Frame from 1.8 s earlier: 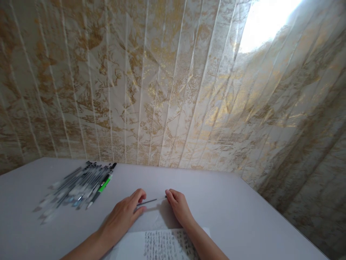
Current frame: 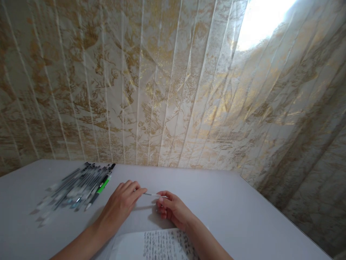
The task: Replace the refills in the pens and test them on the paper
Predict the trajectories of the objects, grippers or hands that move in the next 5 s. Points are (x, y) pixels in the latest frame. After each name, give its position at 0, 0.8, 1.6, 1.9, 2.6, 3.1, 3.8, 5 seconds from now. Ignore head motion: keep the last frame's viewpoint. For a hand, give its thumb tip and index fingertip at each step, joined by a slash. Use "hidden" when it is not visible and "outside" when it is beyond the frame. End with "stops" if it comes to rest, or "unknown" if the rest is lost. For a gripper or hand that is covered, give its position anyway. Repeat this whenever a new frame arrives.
thin black pen refill: (150, 194) (176, 188) (147, 193) (144, 188) (144, 185) (147, 191) (144, 191) (136, 180)
clear pen barrel: (145, 194) (146, 185) (147, 181) (146, 175) (142, 170) (144, 162) (141, 163) (128, 176)
left hand: (138, 194)/(148, 193) (139, 192)/(138, 198) (150, 181)/(148, 188) (151, 177)/(148, 183) (142, 178)/(143, 181) (141, 171)/(141, 176) (144, 168)/(141, 179) (132, 172)/(131, 170)
right hand: (160, 200)/(160, 196) (186, 177)/(184, 184) (153, 175)/(154, 175) (151, 173)/(153, 174) (148, 169)/(149, 169) (151, 177)/(150, 175) (143, 160)/(143, 167) (139, 170)/(139, 169)

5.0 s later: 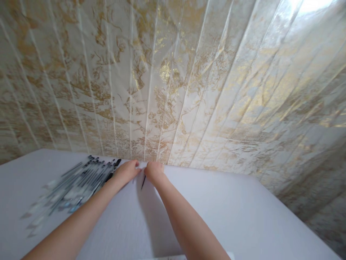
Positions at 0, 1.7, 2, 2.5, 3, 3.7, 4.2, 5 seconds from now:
black retractable pen: (115, 167) (115, 167) (115, 167) (115, 167) (115, 167) (115, 167) (115, 167) (126, 161)
left hand: (139, 170)/(138, 167) (136, 168)/(136, 166) (134, 165)/(136, 162) (142, 163)/(145, 159) (134, 166)/(139, 166) (135, 168)/(139, 171) (136, 167)/(139, 169) (134, 147)/(130, 156)

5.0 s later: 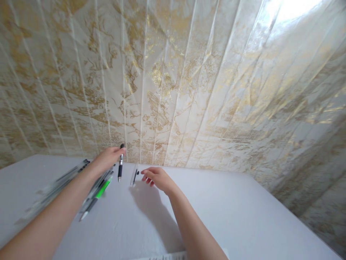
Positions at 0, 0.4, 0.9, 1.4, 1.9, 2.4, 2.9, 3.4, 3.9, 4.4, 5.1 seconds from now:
black retractable pen: (121, 162) (141, 163) (140, 161) (130, 163) (122, 177) (96, 208) stops
thin black pen refill: hidden hidden hidden hidden hidden hidden (114, 162) (148, 167) (150, 162) (150, 164) (154, 164)
clear pen barrel: hidden hidden hidden hidden hidden hidden (114, 162) (146, 168) (148, 163) (142, 165) (150, 166)
small black pen end cap: hidden hidden hidden hidden hidden hidden (122, 151) (160, 162) (165, 159) stops
left hand: (129, 149)/(125, 158) (144, 149)/(146, 152) (144, 147)/(143, 151) (137, 147)/(136, 152) (132, 165)/(121, 170) (111, 178)/(98, 178) (120, 168)/(112, 171) (144, 173)/(139, 175) (149, 164)/(143, 167) (152, 167)/(147, 165) (152, 162)/(149, 172)
right hand: (144, 173)/(140, 176) (142, 166)/(133, 173) (137, 167)/(140, 173) (130, 172)/(122, 182) (117, 187)/(117, 200) (96, 217)/(94, 203) (114, 187)/(112, 187) (160, 155)/(164, 169) (166, 154)/(172, 164) stops

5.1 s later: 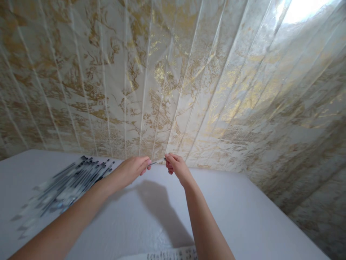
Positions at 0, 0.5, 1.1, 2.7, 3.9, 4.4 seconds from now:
thin black pen refill: (154, 163) (161, 177) (153, 179) (158, 177) hidden (145, 176)
clear pen barrel: (150, 165) (150, 182) (149, 183) (141, 162) (143, 166) (140, 168)
small black pen end cap: (165, 159) (164, 169) (167, 167) hidden hidden hidden
left hand: (152, 161)/(148, 171) (154, 178)/(153, 183) (150, 178)/(151, 189) (141, 169)/(138, 176) (146, 175)/(143, 173) (137, 183)/(139, 179)
right hand: (166, 155)/(170, 164) (163, 167)/(168, 174) (167, 168)/(168, 168) (166, 157)/(168, 163) (148, 181)/(150, 176) (148, 180)/(147, 178)

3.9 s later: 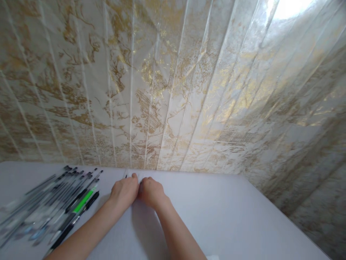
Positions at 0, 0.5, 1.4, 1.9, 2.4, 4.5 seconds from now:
clear pen barrel: (135, 173) (130, 176) (126, 187) stops
left hand: (137, 183)/(134, 181) (127, 193)/(130, 189) (132, 191)/(130, 188) (133, 192)/(132, 189) (133, 159)/(137, 160) (112, 156)/(107, 166)
right hand: (140, 190)/(143, 184) (140, 189)/(139, 186) (145, 183)/(137, 174) (146, 184)/(139, 172) (133, 176)/(135, 167) (140, 172)/(133, 174)

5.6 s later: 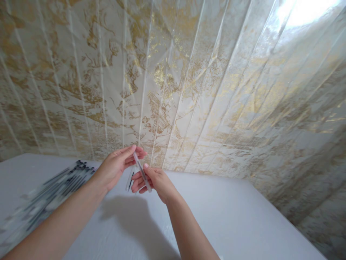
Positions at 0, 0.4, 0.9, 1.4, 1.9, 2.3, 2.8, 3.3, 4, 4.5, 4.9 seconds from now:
clear pen barrel: (142, 172) (142, 169) (140, 165) (140, 168) (140, 167) (140, 165) (143, 163) (150, 165) (143, 162) (138, 152) (139, 165)
thin black pen refill: (142, 172) (142, 169) (140, 165) (140, 168) (140, 167) (140, 165) (145, 164) (148, 165) (107, 150) (132, 173) (131, 179)
left hand: (138, 146)/(141, 152) (135, 144)/(139, 149) (133, 142)/(137, 147) (134, 144)/(138, 148) (132, 144)/(136, 147) (133, 145)/(137, 147) (132, 145)/(136, 147) (133, 161)/(141, 161) (88, 143)/(97, 142) (142, 147)/(144, 155) (140, 153)/(141, 162)
right hand: (142, 163)/(134, 180) (145, 162)/(138, 179) (142, 164)/(142, 173) (144, 163)/(138, 178) (143, 164)/(142, 174) (142, 165)/(140, 175) (139, 169)/(147, 171) (153, 167)/(153, 167) (152, 169)/(151, 171) (143, 164)/(140, 172) (140, 168)/(136, 178)

